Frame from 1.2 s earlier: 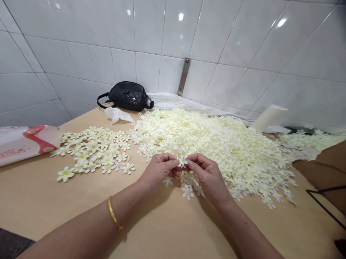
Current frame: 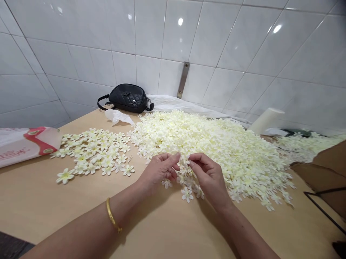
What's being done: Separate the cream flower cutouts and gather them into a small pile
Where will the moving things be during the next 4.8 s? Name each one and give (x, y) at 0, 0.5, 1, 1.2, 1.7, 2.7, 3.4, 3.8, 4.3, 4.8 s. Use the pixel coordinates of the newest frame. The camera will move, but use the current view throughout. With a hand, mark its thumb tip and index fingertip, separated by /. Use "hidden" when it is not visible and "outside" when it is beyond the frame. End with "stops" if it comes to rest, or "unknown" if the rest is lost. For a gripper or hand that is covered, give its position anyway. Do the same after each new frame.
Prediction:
cream flower cutout: hidden hidden hidden (192, 175) (183, 165) (180, 163) (181, 162) (181, 164) (182, 166) (183, 167)
left hand: (179, 155)/(178, 164) (178, 158)/(174, 164) (174, 155)/(171, 162) (176, 157)/(173, 164) (184, 170)/(181, 170) (183, 163)/(181, 169) (183, 165)/(181, 169) (185, 165)/(185, 171) (184, 167)/(185, 173) (185, 167)/(182, 172)
right hand: (190, 163)/(189, 162) (190, 165)/(186, 165) (182, 183)/(182, 187) (186, 175)/(186, 179) (185, 165)/(185, 164) (186, 166)/(180, 165) (189, 165)/(183, 166) (186, 166)/(177, 167) (190, 172)/(183, 176) (187, 167)/(183, 175)

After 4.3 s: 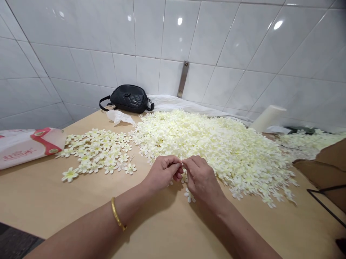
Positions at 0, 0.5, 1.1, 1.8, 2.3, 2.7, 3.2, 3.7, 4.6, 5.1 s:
cream flower cutout: (183, 164) (183, 164) (207, 150) (239, 143) (225, 143) (219, 145) (219, 144) hidden hidden hidden
left hand: (185, 165)/(185, 171) (185, 165)/(182, 170) (178, 160)/(175, 165) (198, 130)/(195, 132) (223, 140)/(217, 144) (222, 148)/(216, 146) (218, 143)/(217, 143) (196, 118)/(195, 115) (167, 153)/(169, 160) (193, 126)/(195, 128)
right hand: (190, 170)/(184, 173) (187, 164)/(183, 172) (208, 149)/(206, 153) (241, 144)/(235, 144) (232, 147)/(223, 145) (229, 146)/(221, 139) (225, 145)/(222, 141) (228, 148)/(224, 143) (214, 152)/(210, 147) (216, 150)/(211, 147)

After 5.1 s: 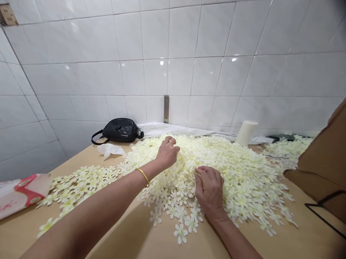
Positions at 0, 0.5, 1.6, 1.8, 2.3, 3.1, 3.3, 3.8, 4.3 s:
right hand: (198, 175)/(194, 172) (196, 174)/(193, 171) (196, 196)/(192, 193) (195, 238)/(192, 240) (175, 240)/(170, 235) outside outside outside outside

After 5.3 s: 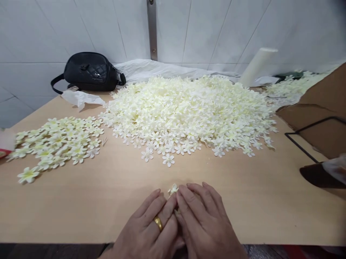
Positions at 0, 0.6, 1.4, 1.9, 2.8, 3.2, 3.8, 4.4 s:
cream flower cutout: (174, 189) (176, 188) (172, 184) (175, 189) (182, 183) (179, 180) (192, 175) (203, 177)
left hand: (180, 231)/(179, 217) (179, 225)/(180, 214) (180, 220)/(180, 219) (165, 220)/(180, 213) (179, 166)/(177, 176) (169, 148)/(169, 157) (159, 138)/(160, 146) (160, 139)/(160, 147)
right hand: (184, 216)/(174, 198) (210, 182)/(205, 160) (191, 208)/(174, 187) (193, 208)/(175, 188) (189, 190)/(182, 182) (184, 182)/(177, 178) (194, 177)/(196, 180) (206, 179)/(204, 178)

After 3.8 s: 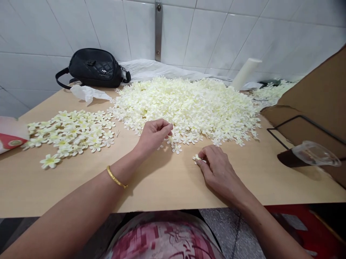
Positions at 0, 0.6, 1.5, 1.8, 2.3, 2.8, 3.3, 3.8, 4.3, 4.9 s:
cream flower cutout: (198, 159) (207, 160) (204, 162) (207, 162) (191, 150) (196, 128) (171, 126) (167, 124) (169, 120) (163, 116)
left hand: (173, 127)/(173, 134) (174, 127)/(172, 135) (174, 128)/(173, 135) (175, 129)/(173, 136) (174, 129)/(172, 137) (174, 126)/(173, 134) (170, 123)/(168, 129) (167, 127)/(167, 129) (172, 122)/(169, 120) (165, 115)/(162, 118)
right hand: (199, 160)/(202, 162) (209, 162)/(207, 161) (206, 163)/(209, 158) (208, 163)/(211, 161) (193, 153)/(191, 152) (194, 133)/(194, 127) (171, 125)/(170, 122) (173, 128)/(167, 126) (172, 121)/(172, 121) (170, 130)/(158, 120)

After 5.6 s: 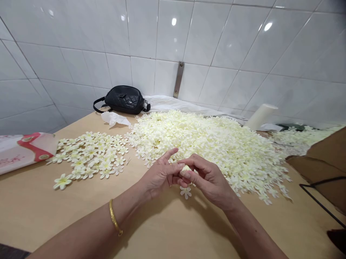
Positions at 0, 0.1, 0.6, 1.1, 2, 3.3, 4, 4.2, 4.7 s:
cream flower cutout: (185, 169) (185, 167) (194, 160) (192, 160) (191, 162) (182, 164) (180, 169) (181, 169) (182, 166)
left hand: (184, 165)/(178, 149) (182, 161)/(180, 150) (182, 156)/(186, 159) (184, 162)/(185, 158) (190, 166)/(191, 164) (185, 162)/(179, 172) (182, 158)/(179, 172) (180, 157)/(180, 171) (183, 161)/(181, 169)
right hand: (185, 171)/(177, 166) (185, 168)/(180, 169) (198, 158)/(206, 174) (197, 158)/(191, 159) (195, 158)/(187, 159) (184, 165)/(187, 164) (186, 166)/(181, 170) (187, 167)/(183, 173) (187, 167)/(183, 167)

